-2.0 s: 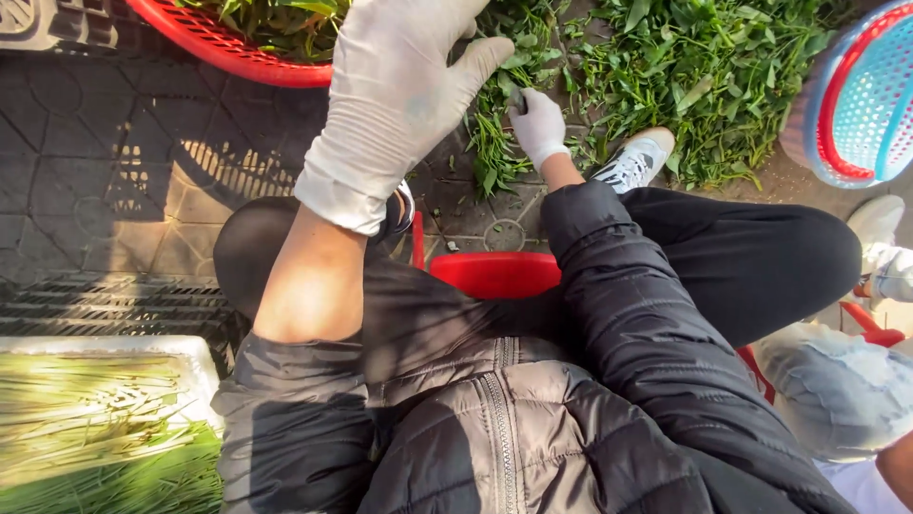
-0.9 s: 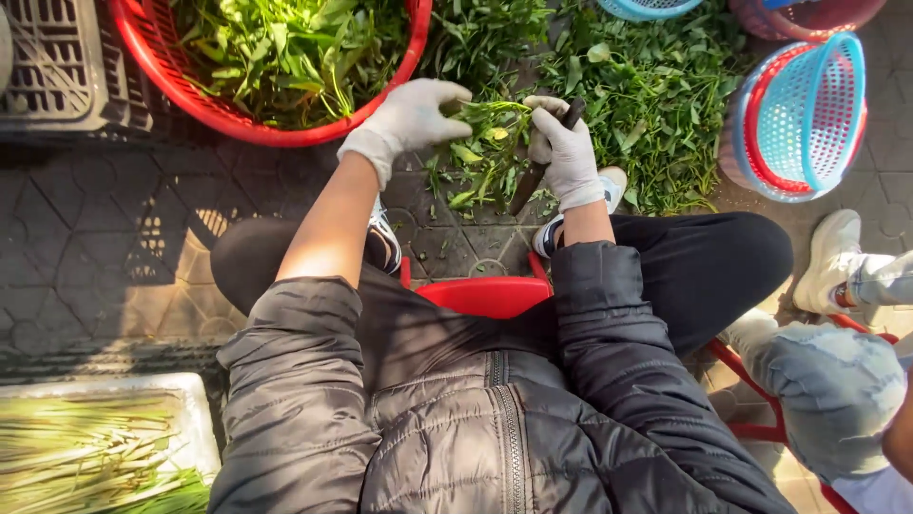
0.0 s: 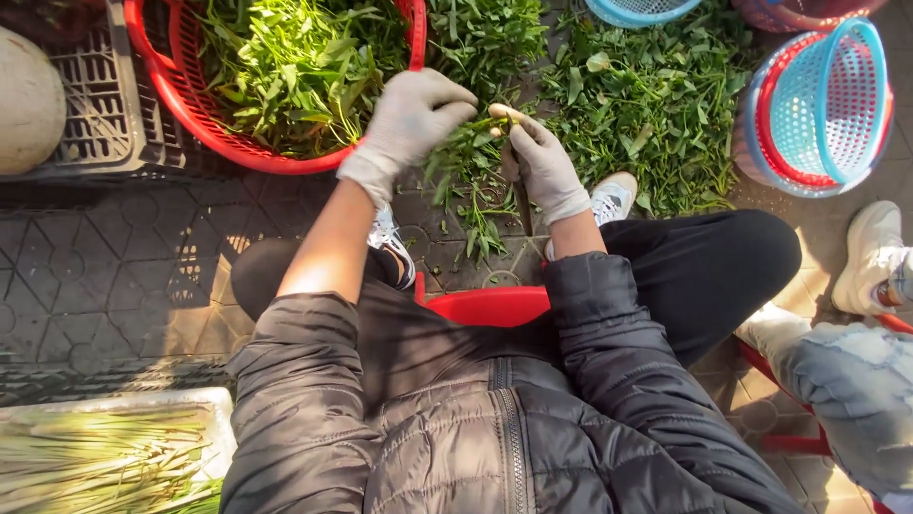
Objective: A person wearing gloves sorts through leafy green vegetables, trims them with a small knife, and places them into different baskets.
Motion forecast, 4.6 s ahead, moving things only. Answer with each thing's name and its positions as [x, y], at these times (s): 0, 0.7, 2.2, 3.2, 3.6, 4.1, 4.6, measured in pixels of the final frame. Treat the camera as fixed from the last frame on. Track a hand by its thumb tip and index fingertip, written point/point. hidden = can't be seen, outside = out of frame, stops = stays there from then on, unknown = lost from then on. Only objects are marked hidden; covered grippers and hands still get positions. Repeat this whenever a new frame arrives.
small knife: [519, 186] [525, 188] hidden [539, 191] [518, 192] hidden hidden
leafy green sprig: hidden hidden [466, 213] [459, 180] [467, 135] hidden hidden
left hand: [473, 104]/[477, 96] [464, 149]/[459, 160] [385, 99]/[380, 123] [489, 144]/[459, 165] [487, 122]/[485, 88] unknown
right hand: [510, 124]/[494, 104] [538, 104]/[523, 101] [472, 195]/[476, 199] [573, 88]/[566, 90] [480, 123]/[481, 116] [508, 179]/[509, 184] [478, 183]/[483, 186]

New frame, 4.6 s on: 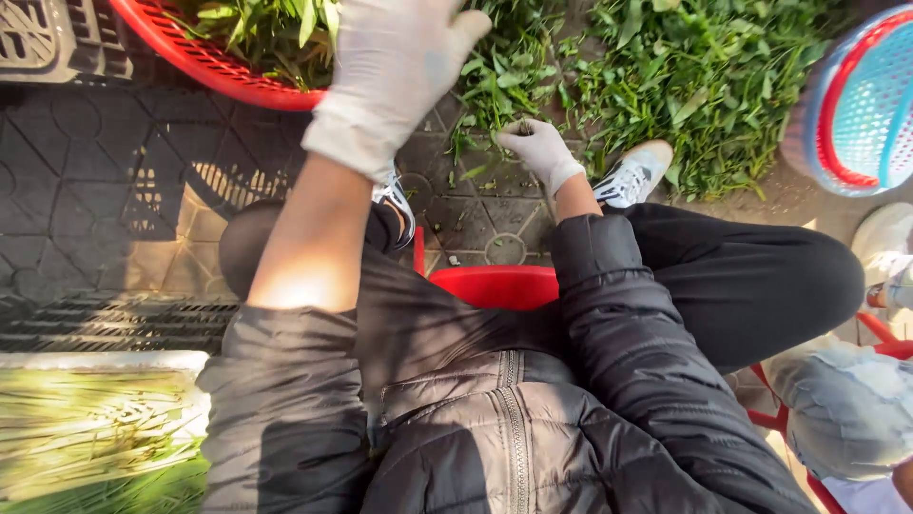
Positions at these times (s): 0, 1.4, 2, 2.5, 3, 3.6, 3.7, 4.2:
small knife: hidden hidden [577, 143] [574, 172] [563, 171] [568, 173] hidden hidden
leafy green sprig: hidden hidden [517, 93] [509, 119] [525, 121] [457, 113] [383, 51] hidden
left hand: [500, 16]/[479, 31] [366, 9]/outside [490, 40]/[466, 8] [536, 91]/[526, 117] [543, 109]/[514, 114] [473, 80]/[474, 108] [364, 11]/[375, 11] outside
right hand: [501, 139]/[507, 143] [566, 106]/[564, 104] [575, 76]/[571, 91] [659, 70]/[573, 66] [574, 71]/[564, 67] [662, 94]/[631, 107] [521, 123]/[527, 142] [503, 140]/[505, 147]

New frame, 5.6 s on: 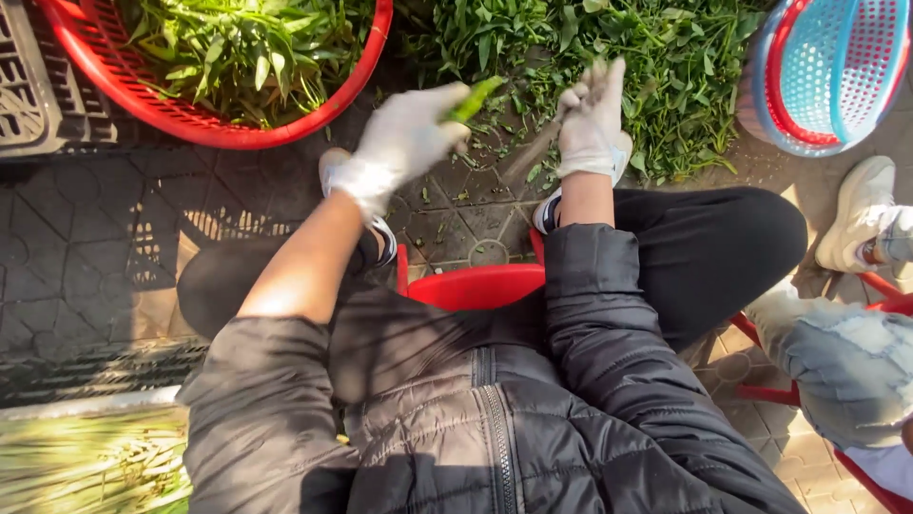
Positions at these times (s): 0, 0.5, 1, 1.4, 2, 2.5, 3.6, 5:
small knife: [538, 144] [510, 129] [450, 84] [462, 208] [546, 121] hidden hidden [531, 151]
bunch of leafy greens: [485, 36] [485, 36] outside [473, 76] stops
left hand: [458, 123]/[469, 82] [330, 79]/outside [386, 121]/[360, 42] [424, 110]/[403, 32] [393, 125]/[360, 60] [473, 87]/[449, 69] [269, 32]/outside [494, 101]/[497, 120]
right hand: [623, 58]/[594, 59] [557, 41]/[533, 63] [492, 33]/outside [472, 143]/[474, 148] [511, 112]/[503, 108] [501, 96]/[494, 91] [528, 109]/[525, 96] [574, 43]/[575, 33]

